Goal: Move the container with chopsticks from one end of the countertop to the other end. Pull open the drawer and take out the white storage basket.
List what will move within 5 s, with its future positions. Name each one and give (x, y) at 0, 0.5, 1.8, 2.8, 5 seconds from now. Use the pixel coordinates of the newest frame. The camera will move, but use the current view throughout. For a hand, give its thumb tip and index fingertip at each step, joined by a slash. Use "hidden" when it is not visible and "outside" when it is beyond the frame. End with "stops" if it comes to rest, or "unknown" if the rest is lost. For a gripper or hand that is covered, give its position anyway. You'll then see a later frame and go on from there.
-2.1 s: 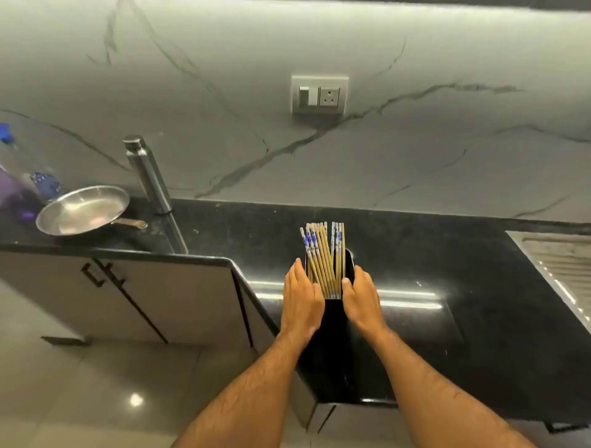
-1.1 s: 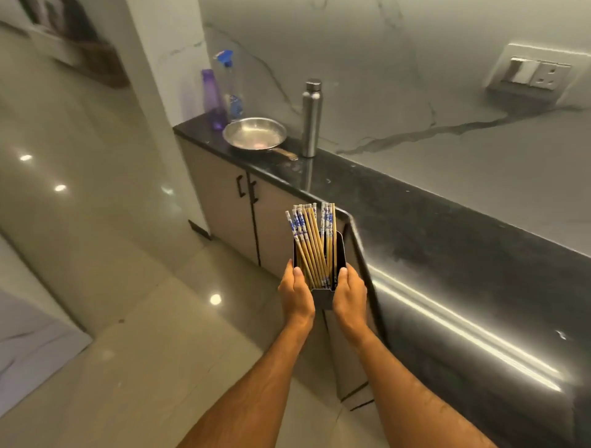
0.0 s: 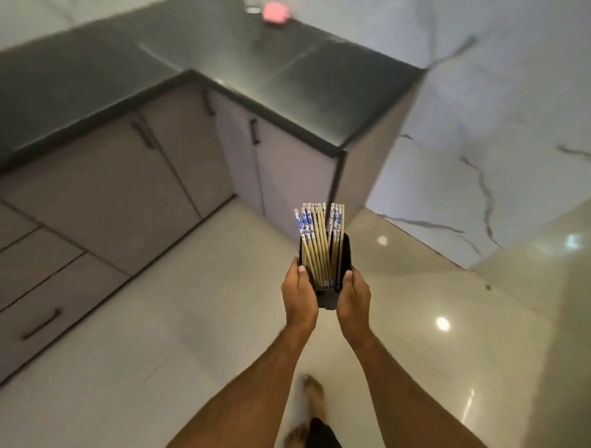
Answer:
black chopstick container: (327, 280) (112, 240) outside outside outside
kitchen drawer: (14, 224) (14, 224) (14, 224) (14, 224) outside
left hand: (292, 266)/(302, 254) (53, 239)/(71, 230) outside outside outside
right hand: (343, 267)/(331, 264) (117, 215)/(112, 222) outside outside outside

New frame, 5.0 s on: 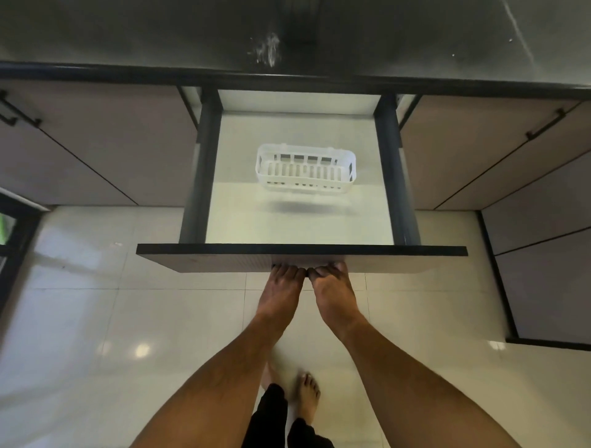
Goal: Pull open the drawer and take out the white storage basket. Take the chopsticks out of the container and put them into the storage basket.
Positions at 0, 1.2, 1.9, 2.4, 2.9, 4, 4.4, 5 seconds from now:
kitchen drawer: (301, 208) (314, 120) stops
left hand: (297, 291)/(305, 262) (261, 156)/(262, 154) (266, 162)/(269, 166) (263, 154)/(258, 150) outside outside outside outside
right hand: (312, 280)/(307, 267) (350, 160)/(351, 155) (342, 169)/(345, 170) (349, 153)/(356, 149) (359, 8)/outside outside outside outside

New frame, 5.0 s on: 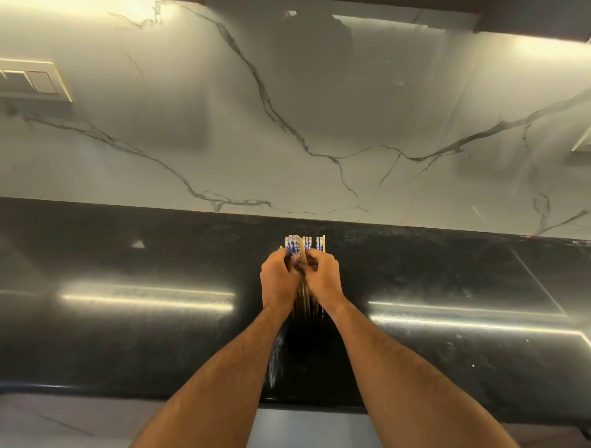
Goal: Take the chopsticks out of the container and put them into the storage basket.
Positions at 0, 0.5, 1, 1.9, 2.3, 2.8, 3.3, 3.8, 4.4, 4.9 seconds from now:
bunch of wooden chopsticks: (302, 270) (310, 256) (317, 306) (293, 318) (300, 319) (317, 307) (320, 312) (322, 316) (341, 351) (322, 430)
left hand: (294, 258)/(296, 257) (313, 218)/(322, 221) (305, 251)/(320, 260) (279, 267)/(294, 269) (270, 232)/(301, 271) (345, 298)/(337, 307) (343, 303)/(343, 302) (342, 314)/(329, 319) (342, 360)/(331, 356) outside/(313, 424)
right hand: (298, 261)/(295, 256) (311, 228)/(320, 208) (330, 268)/(329, 255) (314, 362)/(293, 349) (321, 355)/(308, 347) (342, 249)/(321, 258) (336, 264)/(326, 274) (353, 306)/(351, 297) (355, 365)/(348, 354) outside/(332, 425)

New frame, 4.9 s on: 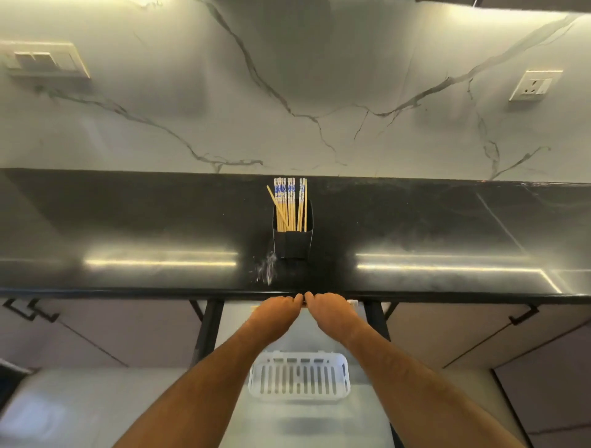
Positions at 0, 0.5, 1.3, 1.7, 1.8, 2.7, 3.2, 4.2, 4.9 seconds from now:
bunch of wooden chopsticks: (304, 301) (303, 363) (299, 369) (300, 370) (300, 371) (299, 366) (301, 363) (288, 383) hidden
left hand: (289, 315)/(298, 298) (286, 372)/(293, 362) (285, 378)/(290, 365) (278, 375)/(284, 367) (278, 375)/(283, 369) (276, 375)/(282, 369) (281, 372)/(284, 364) (284, 260)/(272, 233) (291, 207)/(282, 184)
right hand: (318, 312)/(312, 298) (319, 372)/(314, 360) (316, 378)/(313, 369) (316, 380)/(318, 375) (315, 381)/(317, 374) (322, 374)/(320, 372) (316, 370)/(316, 362) (306, 263)/(317, 233) (293, 205)/(300, 182)

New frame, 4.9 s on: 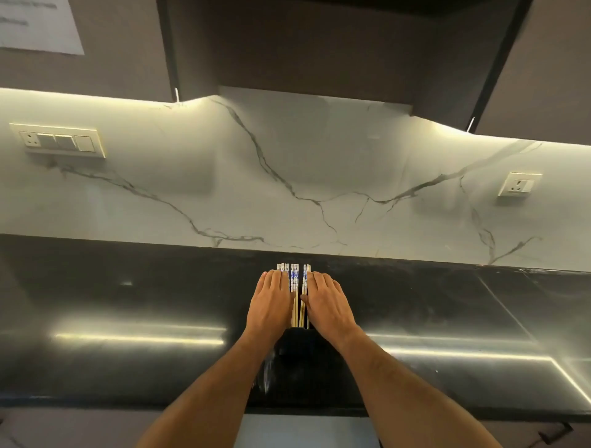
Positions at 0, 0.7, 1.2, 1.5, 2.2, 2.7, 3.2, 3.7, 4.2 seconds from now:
bunch of wooden chopsticks: hidden (289, 291) (290, 288) (293, 285) (299, 279) (305, 273) (297, 307) (305, 337) (296, 355)
left hand: (298, 302)/(288, 276) (283, 278)/(284, 271) (290, 267)/(289, 263) (286, 260)/(292, 254) (295, 240)/(304, 232) (314, 238)/(309, 229) (323, 286)/(317, 296) (326, 331)/(319, 336) (326, 351)/(322, 354)
right hand: (299, 299)/(307, 275) (292, 272)/(293, 270) (292, 269)/(291, 263) (299, 262)/(295, 248) (301, 245)/(301, 235) (318, 241)/(318, 232) (334, 272)/(334, 262) (350, 284)/(335, 293) (338, 346)/(331, 343)

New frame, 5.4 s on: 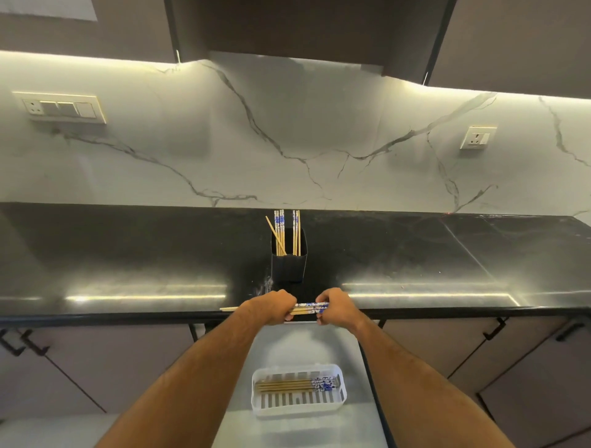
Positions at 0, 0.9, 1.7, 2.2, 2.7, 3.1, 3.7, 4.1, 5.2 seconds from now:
bunch of wooden chopsticks: (282, 309) (301, 329) (300, 384) (300, 401) (300, 401) (300, 401) (300, 401) (300, 401) hidden
left hand: (289, 315)/(287, 314) (284, 336)/(285, 333) (280, 388)/(283, 393) (274, 391)/(279, 390) (284, 371)/(281, 366) (248, 373)/(255, 387) (265, 363)/(258, 361) (271, 305)/(266, 293) (277, 221)/(275, 218)
right hand: (320, 325)/(321, 306) (329, 329)/(327, 328) (324, 385)/(322, 389) (318, 388)/(316, 388) (318, 382)/(319, 371) (351, 361)/(340, 376) (329, 352)/(332, 361) (317, 306)/(328, 293) (280, 216)/(284, 210)

